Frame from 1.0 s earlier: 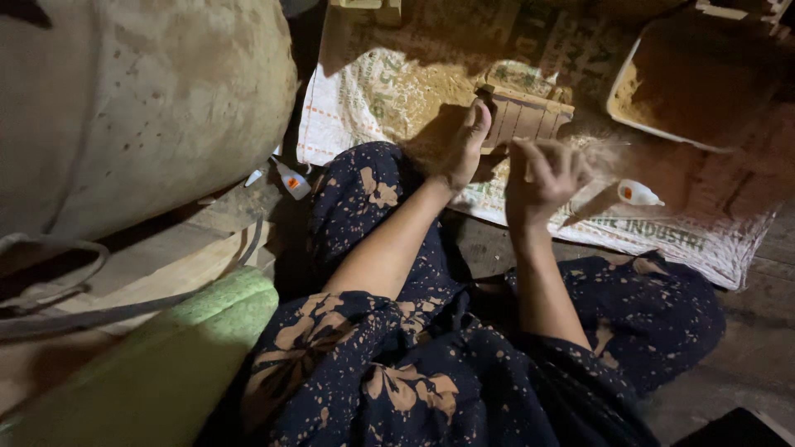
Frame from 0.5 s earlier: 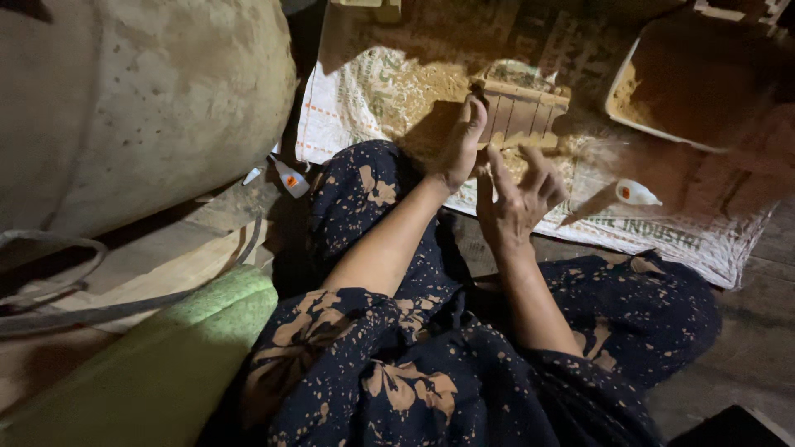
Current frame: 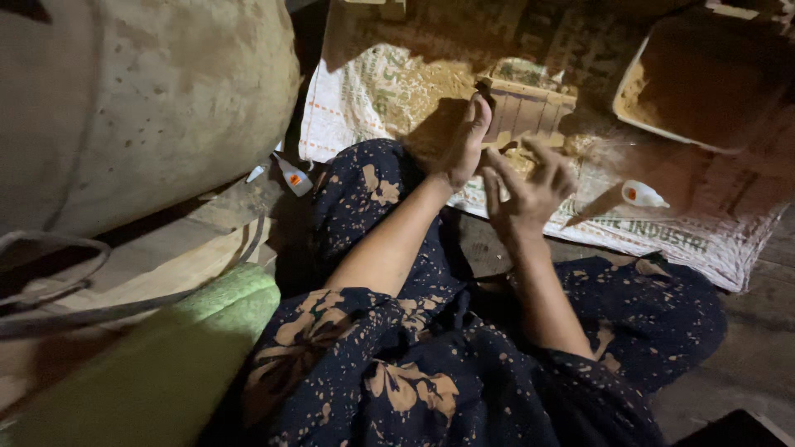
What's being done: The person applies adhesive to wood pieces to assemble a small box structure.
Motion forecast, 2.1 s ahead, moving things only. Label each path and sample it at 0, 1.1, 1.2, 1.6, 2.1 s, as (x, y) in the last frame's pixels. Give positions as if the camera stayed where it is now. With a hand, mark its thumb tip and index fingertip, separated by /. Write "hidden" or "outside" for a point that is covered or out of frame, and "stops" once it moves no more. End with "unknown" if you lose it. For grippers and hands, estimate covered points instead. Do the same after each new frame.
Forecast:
left hand: (483, 99)/(488, 88) (492, 101)/(492, 114) (493, 100)/(494, 124) (494, 101)/(493, 130) (481, 98)/(496, 93)
right hand: (495, 158)/(499, 149) (502, 148)/(502, 146) (494, 155)/(490, 145) (489, 159)/(480, 140) (503, 159)/(504, 155)

